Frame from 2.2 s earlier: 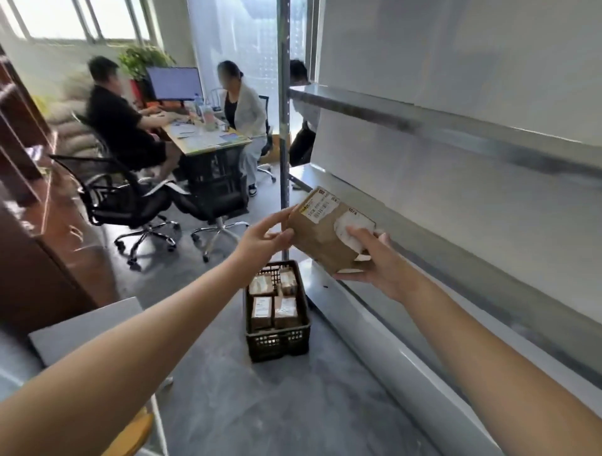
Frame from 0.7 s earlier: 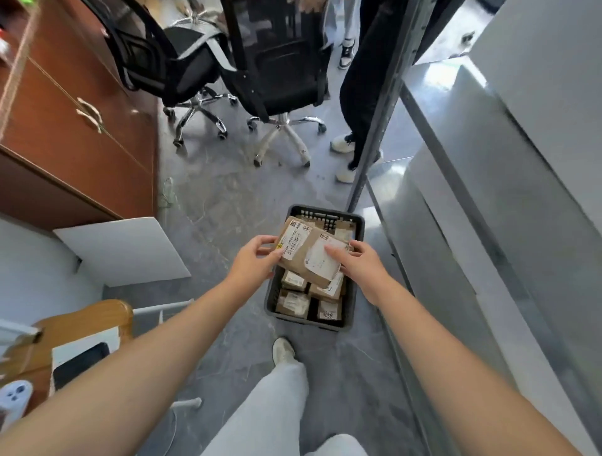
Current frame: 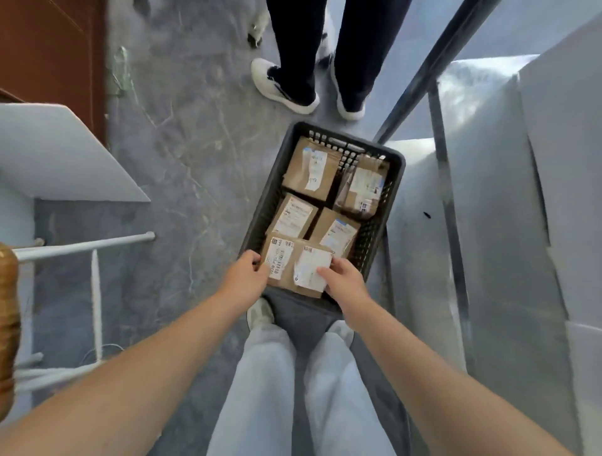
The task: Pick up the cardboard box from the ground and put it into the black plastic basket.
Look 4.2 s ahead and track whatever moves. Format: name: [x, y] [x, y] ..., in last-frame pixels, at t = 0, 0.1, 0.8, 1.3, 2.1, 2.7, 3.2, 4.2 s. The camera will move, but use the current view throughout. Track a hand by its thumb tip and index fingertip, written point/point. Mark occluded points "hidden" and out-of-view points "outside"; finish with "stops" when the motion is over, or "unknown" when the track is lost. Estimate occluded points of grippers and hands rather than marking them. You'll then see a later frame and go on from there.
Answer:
cardboard box with two white labels: [296, 266] [290, 265] [284, 259] [288, 270] hidden hidden hidden hidden
left hand: [266, 260]/[265, 261] [264, 262]/[265, 270] [277, 258]/[257, 255] [285, 160]/[269, 146] unknown
right hand: [320, 268]/[321, 257] [310, 270]/[307, 259] [272, 274]/[300, 269] [310, 172]/[318, 158] unknown

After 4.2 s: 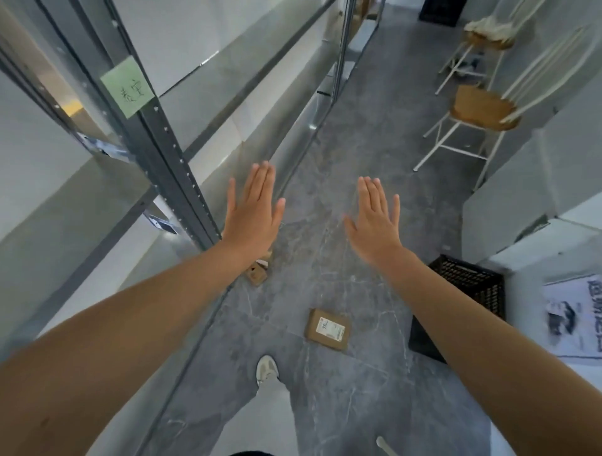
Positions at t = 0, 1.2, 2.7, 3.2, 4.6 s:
small cardboard box with black handwritten characters: [266, 256] [266, 256] [211, 175] outside hidden
left hand: [279, 196]/[267, 165] [256, 261]/[252, 254] [220, 212]/[191, 170] outside unknown
right hand: [347, 211]/[365, 178] [275, 265]/[280, 255] [217, 144]/[220, 163] outside unknown

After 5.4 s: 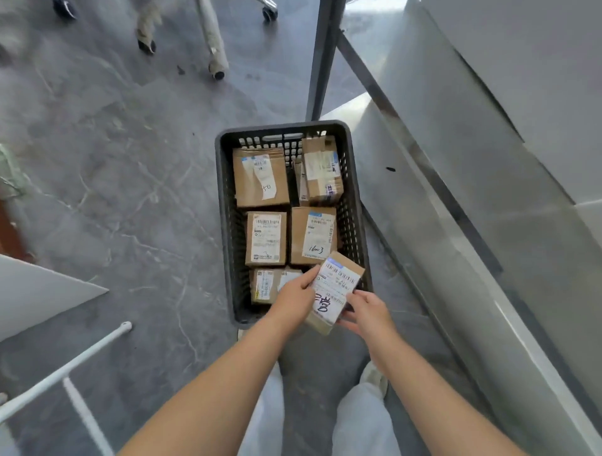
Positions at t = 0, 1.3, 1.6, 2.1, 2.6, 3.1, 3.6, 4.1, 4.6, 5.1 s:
left hand: [314, 286]/[324, 261] [306, 258]/[309, 252] [290, 140]/[281, 108] unknown
right hand: [351, 301]/[347, 295] [317, 264]/[308, 267] [320, 120]/[318, 96] unknown

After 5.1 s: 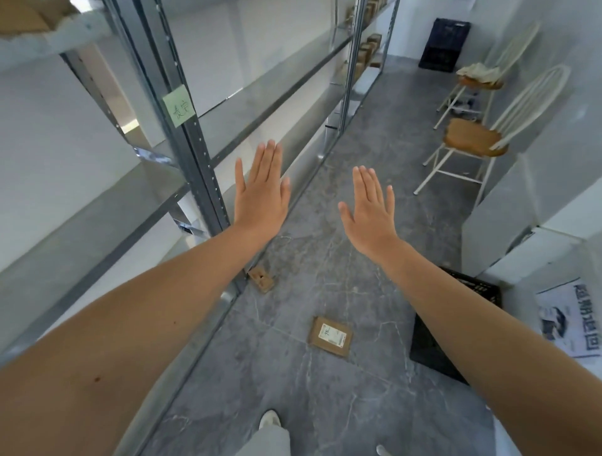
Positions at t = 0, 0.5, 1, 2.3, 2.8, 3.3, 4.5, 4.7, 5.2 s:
small flat cardboard box with red print: [261, 278] [261, 278] [261, 278] [269, 275] [286, 181] [257, 26] hidden hidden hidden
left hand: [282, 176]/[274, 145] [273, 175]/[268, 155] [269, 185]/[264, 177] [262, 266]/[263, 271] [273, 171]/[270, 179] [230, 18]/[219, 25] unknown
right hand: [345, 200]/[361, 168] [313, 190]/[326, 169] [308, 211]/[315, 197] [279, 269]/[280, 279] [300, 173]/[304, 178] [284, 8]/[290, 18] unknown

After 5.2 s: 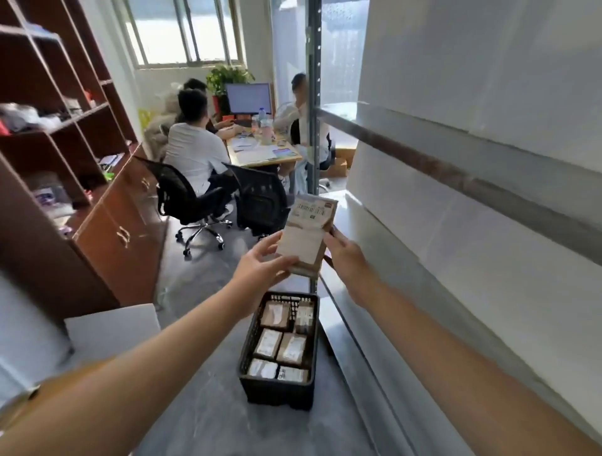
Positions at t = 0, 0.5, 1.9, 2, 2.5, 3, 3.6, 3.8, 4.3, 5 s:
small flat cardboard box with red print: [307, 234] [266, 230] [282, 311] [283, 311] [289, 317] [290, 319] [291, 315] [291, 317] [290, 311] [267, 260]
left hand: [298, 262]/[289, 238] [261, 250]/[260, 244] [277, 311]/[275, 306] [279, 312]/[276, 308] [285, 312]/[287, 316] [284, 316]/[279, 317] [285, 310]/[287, 313] [285, 310]/[287, 314] [285, 303]/[280, 309] [270, 227]/[270, 221]
right hand: [323, 233]/[313, 225] [284, 238]/[282, 230] [288, 308]/[288, 305] [289, 309]/[289, 307] [292, 311]/[296, 311] [290, 317]/[299, 311] [294, 314]/[295, 309] [295, 315]/[295, 314] [295, 309]/[296, 313] [275, 225]/[283, 218]

